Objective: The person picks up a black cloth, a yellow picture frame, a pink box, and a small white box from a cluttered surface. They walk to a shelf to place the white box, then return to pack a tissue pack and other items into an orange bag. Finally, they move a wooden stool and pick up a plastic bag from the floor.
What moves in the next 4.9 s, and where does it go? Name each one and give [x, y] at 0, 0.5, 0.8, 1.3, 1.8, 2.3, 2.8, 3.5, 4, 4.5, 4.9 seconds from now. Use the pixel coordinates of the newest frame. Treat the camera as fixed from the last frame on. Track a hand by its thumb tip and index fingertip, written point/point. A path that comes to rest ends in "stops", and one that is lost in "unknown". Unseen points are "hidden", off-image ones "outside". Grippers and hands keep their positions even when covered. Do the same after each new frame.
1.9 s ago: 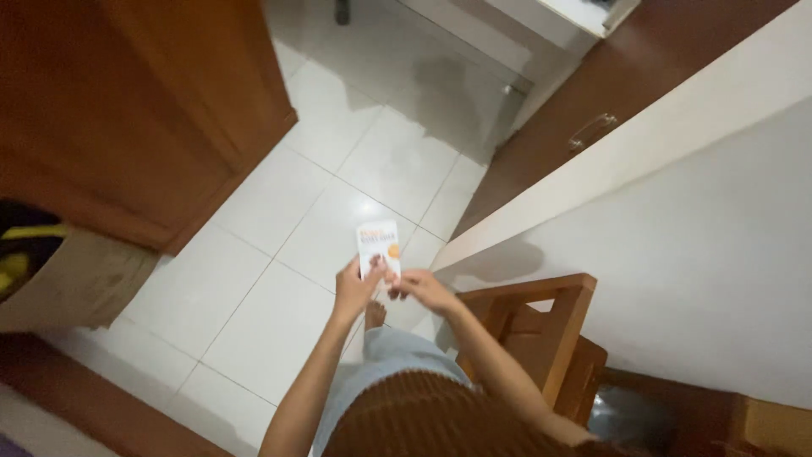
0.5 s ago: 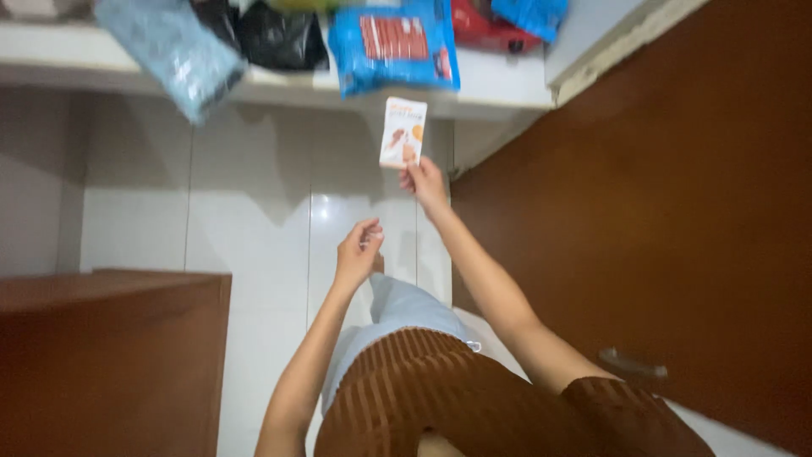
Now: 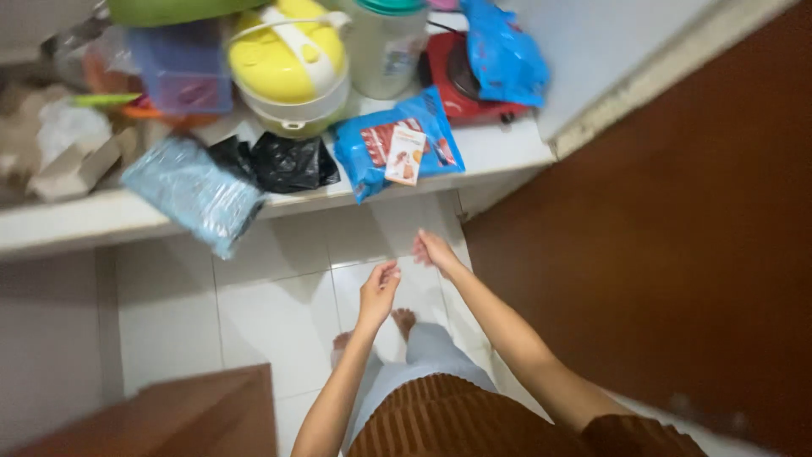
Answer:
small white box: [405, 155] [407, 147] [411, 135] hidden hidden hidden hidden hidden hidden hidden hidden
left hand: [398, 275]/[397, 263] [403, 145]/[408, 148] [442, 206]/[445, 208] outside outside outside outside outside outside outside outside
right hand: [420, 227]/[414, 246] [469, 365]/[456, 364] [471, 452]/[463, 448] outside outside outside outside outside outside outside outside

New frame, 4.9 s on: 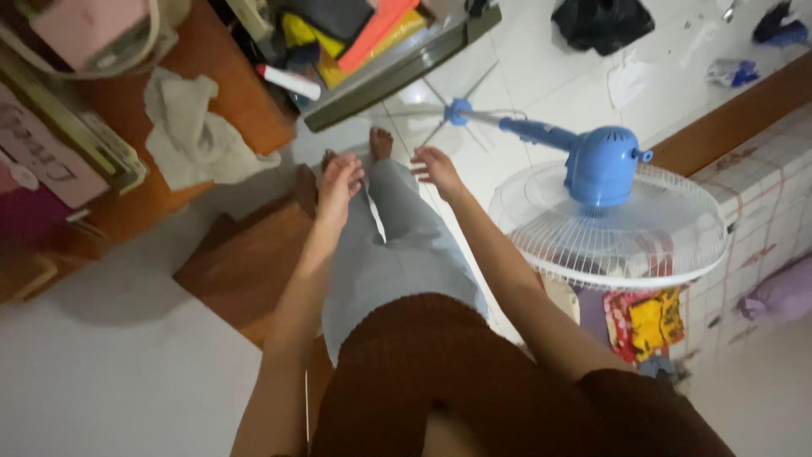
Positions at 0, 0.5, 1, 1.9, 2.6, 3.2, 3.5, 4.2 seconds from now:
left hand: [353, 165]/[353, 160] [359, 153]/[359, 148] [359, 68]/[358, 62] outside outside outside outside outside
right hand: [416, 150]/[414, 150] [419, 114]/[420, 108] outside outside outside outside outside outside

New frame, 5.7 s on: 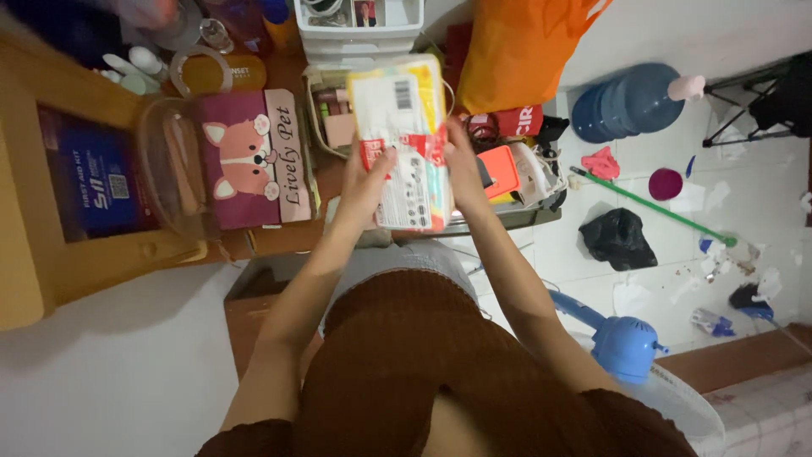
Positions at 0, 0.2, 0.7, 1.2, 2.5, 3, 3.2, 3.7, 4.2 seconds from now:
yellow tissue pack: [401, 142] [381, 133] [368, 119] [377, 125] [343, 156] [332, 154] [333, 146] [309, 152] [277, 165]
left hand: [401, 154]/[375, 122] [395, 151]/[338, 110] [379, 135]/[322, 101] [377, 142]/[351, 111] [335, 146]/[338, 139] [328, 164]/[319, 138] [306, 159]/[313, 147] [304, 156]/[287, 141] [285, 162]/[243, 137]
right hand: [436, 146]/[436, 115] [410, 145]/[411, 124] [435, 110]/[430, 107] [492, 78]/[487, 70] [417, 145]/[422, 150] [420, 147]/[422, 143] [375, 151]/[371, 131] [351, 140]/[340, 142] [290, 177]/[289, 149]

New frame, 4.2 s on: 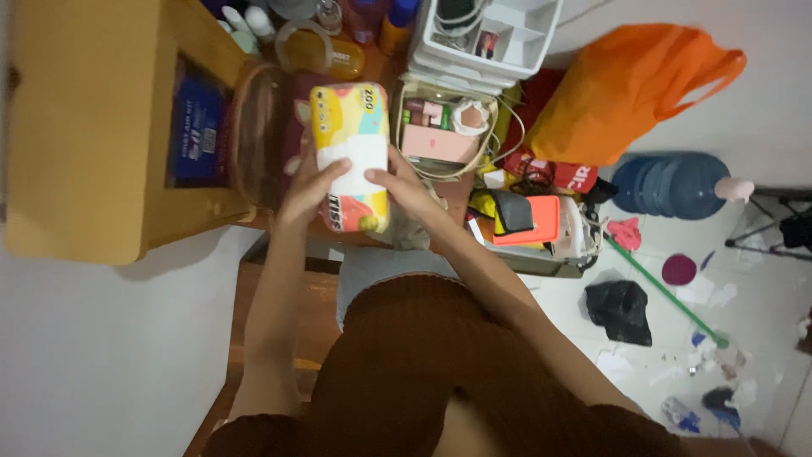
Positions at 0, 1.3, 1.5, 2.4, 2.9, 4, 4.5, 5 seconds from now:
orange tote bag: [622, 91] [622, 91] [622, 91] [622, 91] [622, 91] hidden [681, 74] [670, 68]
yellow tissue pack: [351, 159] [21, 73] [14, 76] hidden hidden hidden hidden hidden
gray and yellow cloth: [507, 211] hidden hidden [523, 197] [490, 199] [523, 185] stops
left hand: [363, 160]/[327, 122] [121, 118]/outside [73, 129]/outside [516, 217]/[525, 196] [489, 223]/[491, 216] [532, 201]/[530, 183] [629, 94]/[605, 75] [620, 93]/[602, 75]
right hand: [361, 174]/[364, 146] [163, 124]/[153, 41] [81, 89]/[3, 54] [529, 210]/[537, 201] [508, 231]/[504, 224] unknown

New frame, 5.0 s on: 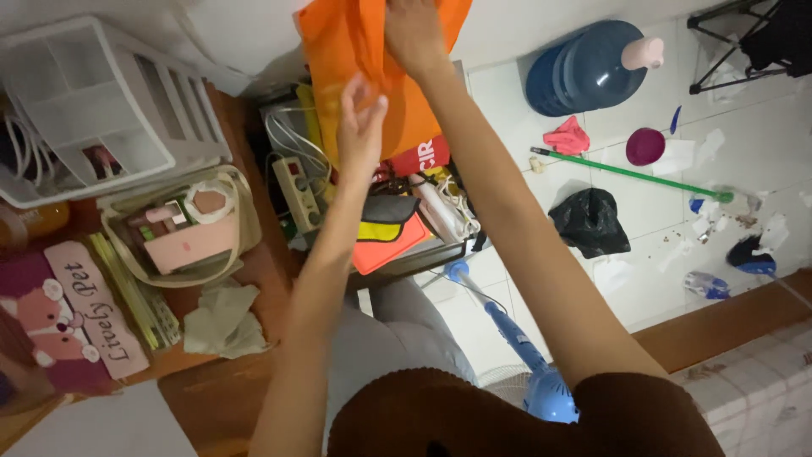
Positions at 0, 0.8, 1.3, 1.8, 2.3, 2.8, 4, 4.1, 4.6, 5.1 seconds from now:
orange tote bag: [381, 74] [396, 143] [411, 153] [378, 183] [387, 191] [369, 209] [391, 231] [397, 237] [392, 238] [400, 236]
black cloth: hidden hidden hidden hidden [394, 157] [394, 158] [599, 104] [570, 120] [494, 151] [494, 151]
left hand: [380, 101]/[358, 80] [350, 173]/[357, 176] [353, 194]/[351, 146] [347, 189]/[326, 133] [354, 205]/[378, 169] [358, 200]/[347, 149] [357, 208]/[365, 154] [363, 211]/[371, 157] [349, 236]/[365, 179] [343, 221]/[346, 164]
right hand: [398, 20]/[392, 16] [439, 168]/[442, 129] [377, 177]/[375, 150] [413, 138]/[404, 123] [398, 138]/[412, 143] [411, 175]/[408, 151] [630, 122]/[672, 128] [570, 125]/[583, 121] [439, 129]/[448, 100] [502, 117]/[493, 113]

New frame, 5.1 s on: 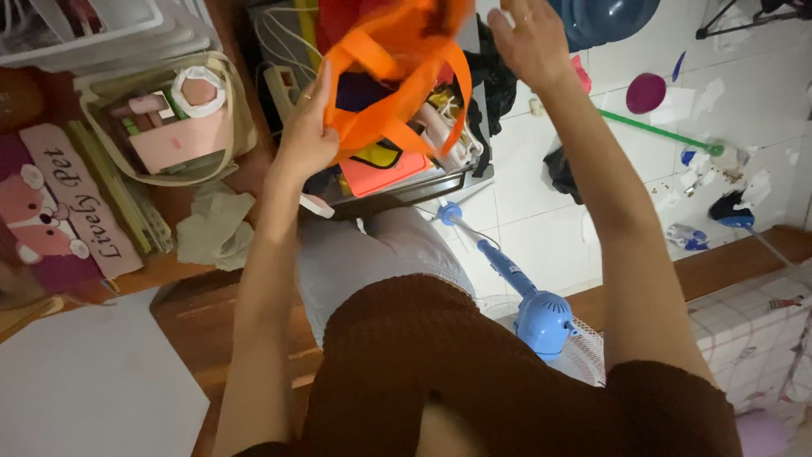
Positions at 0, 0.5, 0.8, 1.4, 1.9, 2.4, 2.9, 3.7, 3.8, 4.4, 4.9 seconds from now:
orange tote bag: [391, 79] [363, 107] [368, 113] [377, 108] [357, 100] [313, 132] [322, 112] [319, 116] [320, 108] [327, 82] [327, 82]
brown hair claw clip: hidden hidden hidden hidden [419, 80] [412, 86] [410, 83] [458, 68] [457, 59] [129, 132] outside
left hand: [329, 128]/[331, 60] [360, 164]/[359, 102] [361, 169]/[356, 111] [360, 175]/[364, 118] [339, 144]/[331, 73] [397, 117]/[395, 51] [419, 105]/[405, 45] [389, 97]/[384, 40] [387, 98]/[374, 40] [128, 164]/[102, 145] [67, 210]/outside
right hand: [501, 20]/[492, 13] [388, 55]/[394, 69] [415, 117]/[415, 107] [394, 79]/[393, 73] [393, 86]/[410, 68] [402, 95]/[415, 63] [419, 84]/[428, 68] [464, 72]/[475, 79] [461, 63]/[476, 72] [136, 140]/[132, 107] outside/[34, 154]

